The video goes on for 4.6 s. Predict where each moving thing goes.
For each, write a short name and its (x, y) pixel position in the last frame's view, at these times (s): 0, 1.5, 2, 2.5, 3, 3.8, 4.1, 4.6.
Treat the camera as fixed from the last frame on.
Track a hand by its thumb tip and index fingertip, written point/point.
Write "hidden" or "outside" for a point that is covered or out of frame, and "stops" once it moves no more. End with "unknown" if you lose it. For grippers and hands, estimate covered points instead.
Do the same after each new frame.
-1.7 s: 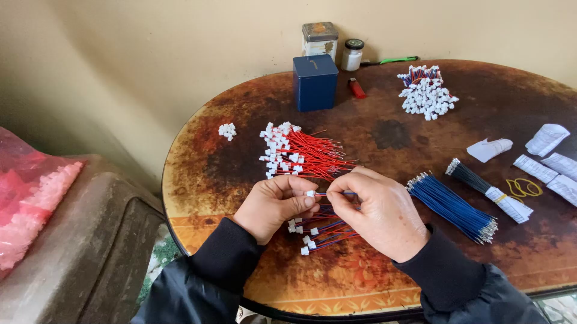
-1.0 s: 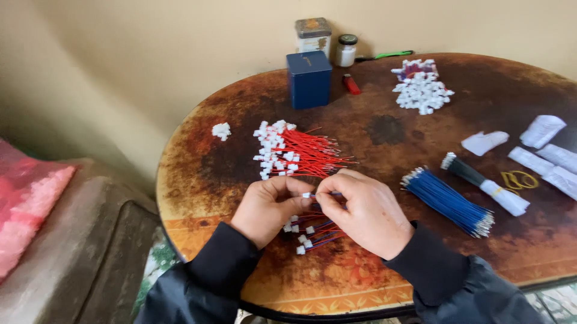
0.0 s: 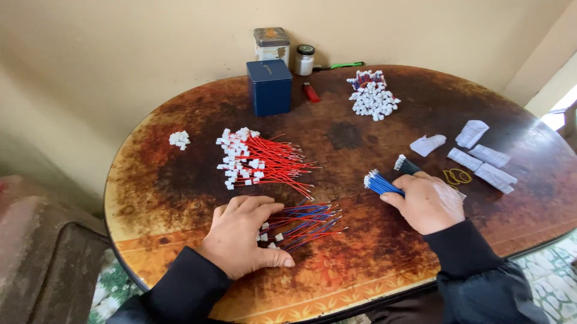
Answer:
bundle of red and blue wires with white connectors: (299, 227) (182, 213) (174, 203) stops
small bunch of blue wires: (388, 187) (403, 163) (425, 144) (341, 188) (325, 173) (324, 184) (324, 183) (320, 191)
left hand: (293, 266)/(282, 206) (148, 203)/(185, 193) (282, 192)/(298, 174) (282, 176)/(287, 145) (241, 167)/(247, 163) (258, 180)/(254, 183) (259, 179)/(253, 180) (281, 202)/(278, 190)
right hand: (385, 196)/(396, 190) (405, 169)/(409, 166) (427, 153)/(421, 145) (345, 196)/(339, 201) (315, 176)/(312, 173) (313, 189)/(310, 192) (313, 189)/(310, 190) (307, 196)/(306, 194)

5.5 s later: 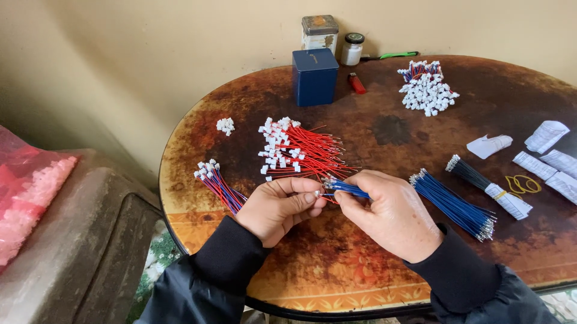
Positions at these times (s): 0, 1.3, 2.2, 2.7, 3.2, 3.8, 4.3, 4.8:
small bunch of blue wires: (353, 190) (364, 164) (364, 176) (362, 178) (360, 184) (357, 186) stops
white connector with red and blue wires: (326, 194) (331, 210) (331, 212) (331, 212) (331, 212) (331, 212) (331, 212) hidden
white connector with red and blue wires: hidden hidden hidden (311, 170) (327, 185) (324, 188) (325, 191) (325, 194)
left hand: (316, 195)/(319, 188) (299, 210)/(302, 202) (299, 170)/(297, 169) (299, 167)/(305, 164) (321, 193)/(325, 190) (316, 183)/(323, 191) (312, 186)/(322, 187) (314, 187)/(321, 179)
right hand: (340, 191)/(341, 191) (354, 168)/(352, 180) (348, 178)/(348, 177) (349, 182)/(347, 183) (344, 189)/(343, 188) (337, 189)/(337, 195) (341, 191)/(344, 191) (338, 194)/(340, 194)

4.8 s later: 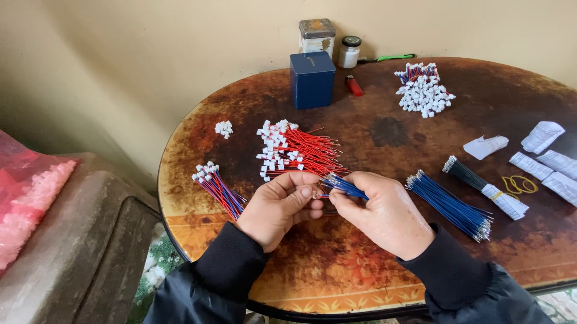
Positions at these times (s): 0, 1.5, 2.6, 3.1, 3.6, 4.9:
small bunch of blue wires: (351, 189) (359, 162) (357, 184) (351, 184) (349, 187) (355, 166)
white connector with red and blue wires: (322, 195) (323, 211) (323, 211) (323, 211) (323, 211) hidden
white connector with red and blue wires: hidden (297, 177) (320, 183) (321, 187) (322, 190) (325, 204)
left hand: (311, 188)/(318, 180) (281, 186)/(280, 175) (307, 183)/(312, 177) (312, 187)/(316, 182) (313, 189)/(316, 184) (302, 169)/(300, 163)
right hand: (335, 194)/(337, 195) (354, 169)/(351, 176) (339, 190)/(341, 193) (334, 185)/(337, 186) (334, 187)/(338, 190) (351, 173)/(349, 179)

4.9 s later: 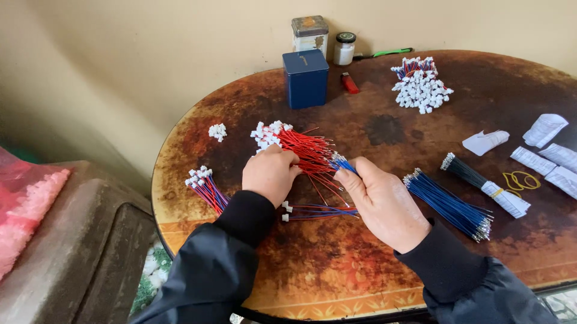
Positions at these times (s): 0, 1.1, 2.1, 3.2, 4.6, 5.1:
small bunch of blue wires: (347, 167) (340, 190) (336, 193) (330, 194) (351, 171) (347, 175)
white connector with red and blue wires: hidden (316, 191) (313, 196) (311, 196) (322, 213) (322, 213)
left hand: (296, 170)/(295, 164) (313, 194)/(314, 191) (305, 196)/(308, 186) (310, 197)/(309, 189) (291, 158)/(289, 158) (297, 158)/(298, 152)
right hand: (343, 174)/(343, 181) (322, 193)/(324, 196) (325, 197)/(328, 199) (319, 199)/(320, 197) (345, 175)/(343, 177) (341, 180)/(340, 180)

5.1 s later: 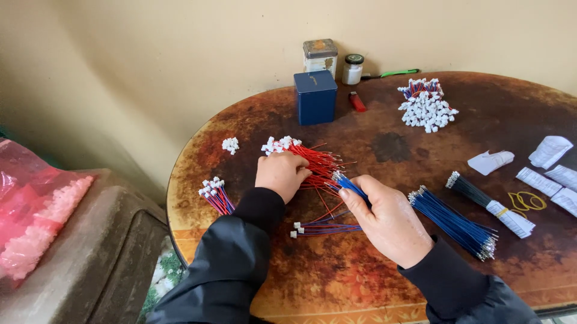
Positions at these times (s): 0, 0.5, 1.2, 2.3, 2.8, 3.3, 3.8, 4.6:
small bunch of blue wires: (353, 189) (357, 192) (352, 202) (349, 202) (344, 204) (347, 205) (349, 204) (338, 208)
white connector with red and blue wires: (316, 174) (323, 189) (322, 201) (324, 207) stops
left hand: (306, 171)/(306, 166) (310, 192)/(314, 185) (308, 202)/(311, 196) (312, 207)/(318, 202) stops
right hand: (347, 193)/(346, 193) (343, 197)/(343, 198) (335, 207)/(341, 212) (335, 205)/(342, 205) (334, 206)/(338, 205) (334, 207)/(337, 208) (336, 208)/(341, 209) (328, 210)/(330, 213)

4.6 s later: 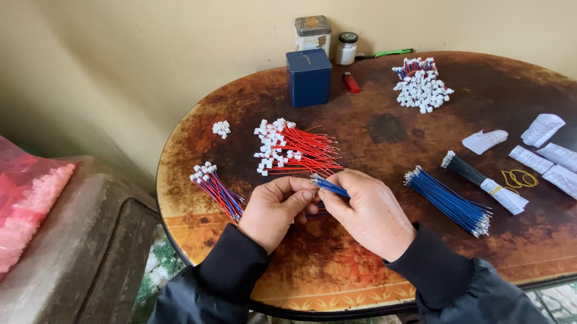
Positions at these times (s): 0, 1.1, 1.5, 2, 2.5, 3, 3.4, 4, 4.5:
small bunch of blue wires: (335, 189) (355, 159) (352, 166) (336, 179) (340, 184) (349, 181) (348, 183) (344, 185) (340, 185)
white connector with red and blue wires: (317, 193) (324, 206) (324, 206) hidden hidden hidden hidden hidden hidden
white connector with red and blue wires: hidden hidden hidden (318, 180) (317, 184) (320, 186) (326, 181) (319, 192) (318, 192)
left hand: (312, 190)/(316, 187) (298, 154)/(295, 155) (291, 147)/(293, 145) (310, 187)/(316, 182) (310, 187)/(315, 186) (312, 188)/(318, 184) (309, 191)/(311, 178) (312, 191)/(315, 185) (312, 192)/(316, 186)
right hand: (325, 192)/(327, 195) (354, 163)/(353, 172) (347, 170)/(346, 178) (327, 179)/(336, 206) (326, 192)/(328, 202) (331, 190)/(328, 189) (333, 188)/(332, 188) stops

